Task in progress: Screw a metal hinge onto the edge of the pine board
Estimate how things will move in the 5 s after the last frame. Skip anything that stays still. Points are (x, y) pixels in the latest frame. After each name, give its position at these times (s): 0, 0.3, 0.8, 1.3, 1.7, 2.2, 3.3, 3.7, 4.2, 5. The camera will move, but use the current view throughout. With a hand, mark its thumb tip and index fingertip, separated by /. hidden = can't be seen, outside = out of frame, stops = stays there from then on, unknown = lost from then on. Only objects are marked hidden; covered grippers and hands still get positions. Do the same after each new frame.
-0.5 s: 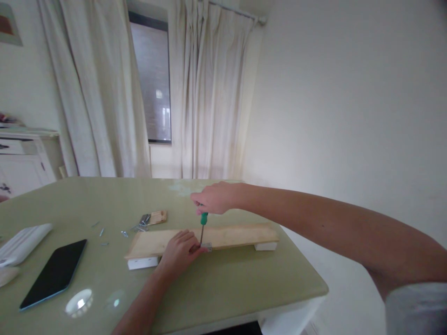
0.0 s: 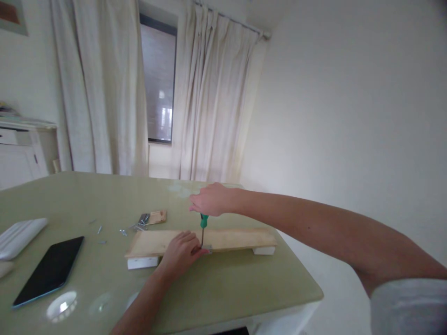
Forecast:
right hand: (189, 210)/(196, 205) (192, 224)/(196, 208) (195, 212)/(205, 204) (198, 213)/(206, 205) (201, 219)/(198, 208) (199, 225)/(203, 213) (199, 212)/(212, 208) (204, 223)/(205, 211) (207, 221)/(203, 210) (202, 221)/(203, 210)

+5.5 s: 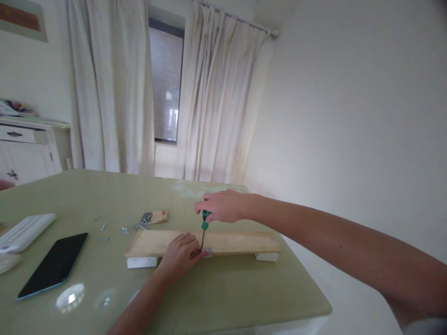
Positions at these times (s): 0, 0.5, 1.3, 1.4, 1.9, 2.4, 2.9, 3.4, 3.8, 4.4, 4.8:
right hand: (205, 221)/(200, 214) (208, 225)/(202, 216) (197, 217)/(211, 212) (202, 219)/(208, 212) (200, 221)/(206, 212) (198, 219)/(209, 213) (200, 222)/(209, 214) (202, 222)/(208, 215) (200, 220)/(213, 214) (207, 230)/(203, 219) (198, 224)/(208, 213)

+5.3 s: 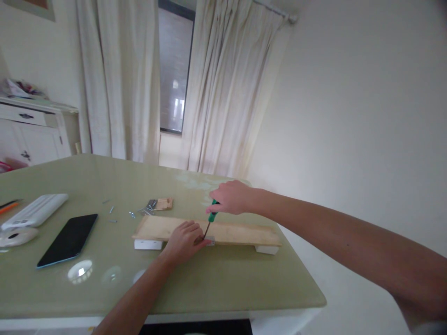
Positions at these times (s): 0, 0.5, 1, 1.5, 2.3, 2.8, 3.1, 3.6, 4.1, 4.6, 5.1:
right hand: (205, 213)/(215, 203) (209, 219)/(212, 205) (202, 214)/(208, 205) (204, 215)/(213, 206) (204, 205)/(215, 203) (205, 206)/(218, 204) (209, 217)/(210, 207) (208, 221)/(208, 209) (209, 217)/(215, 208) (207, 213)/(215, 205) (206, 212)/(219, 205)

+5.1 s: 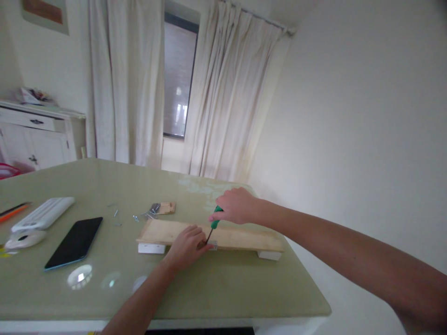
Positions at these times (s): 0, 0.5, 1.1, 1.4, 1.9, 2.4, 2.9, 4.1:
green-handled screwdriver: (214, 225) (212, 225) (213, 225) (214, 224) (242, 209) (253, 239) (249, 255) (239, 254)
left hand: (210, 243)/(201, 247) (210, 244)/(201, 247) (210, 244)/(200, 247) (210, 244)/(200, 247) (211, 246)/(203, 246) (211, 248)/(207, 243) (213, 249)/(214, 250) (211, 247)/(213, 251)
right hand: (209, 216)/(222, 209) (209, 222)/(215, 212) (207, 217)/(218, 210) (206, 211)/(217, 208) (253, 210)/(252, 209) (257, 249)/(250, 245) (240, 253)/(234, 256) (233, 251)/(226, 245)

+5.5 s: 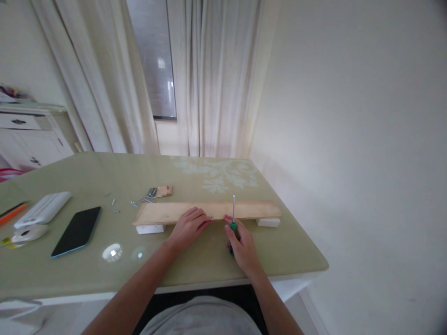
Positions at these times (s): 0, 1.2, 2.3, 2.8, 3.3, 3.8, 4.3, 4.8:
green-handled screwdriver: (233, 225) (234, 226) (241, 229) (240, 229) (237, 229) (225, 232) (223, 232) (222, 234)
small silver screw: (116, 211) (116, 211) hidden hidden (143, 191) (197, 201) (206, 208) hidden
left hand: (211, 221)/(211, 222) (210, 221)/(212, 223) (119, 206)/(123, 208) unknown
right hand: (227, 225)/(224, 218) (227, 224)/(223, 217) (235, 227)/(230, 238) (232, 228)/(228, 242) (229, 229)/(228, 243) (221, 235)/(222, 241) stops

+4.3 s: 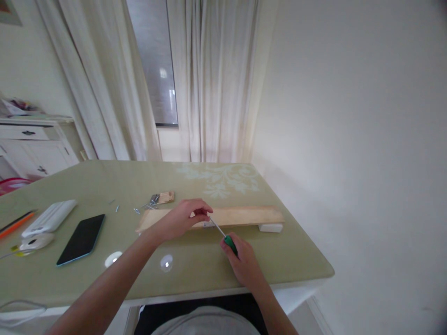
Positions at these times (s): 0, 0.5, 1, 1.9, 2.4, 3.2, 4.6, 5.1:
green-handled screwdriver: (226, 238) (225, 240) (227, 241) (236, 230) (250, 223) (245, 217) (227, 211) (218, 216)
left hand: (209, 215)/(212, 216) (206, 221)/(207, 226) (212, 221)/(212, 225) (210, 208)/(211, 208) (214, 227)/(212, 227) (214, 227)/(213, 224) (216, 226)/(212, 229) (215, 226)/(214, 228)
right hand: (223, 241)/(224, 249) (222, 244)/(222, 247) (223, 245)/(225, 251) (239, 234)/(231, 233) (255, 228)/(252, 231) (251, 218)/(254, 220) (223, 223)/(227, 215) (221, 223)/(223, 226)

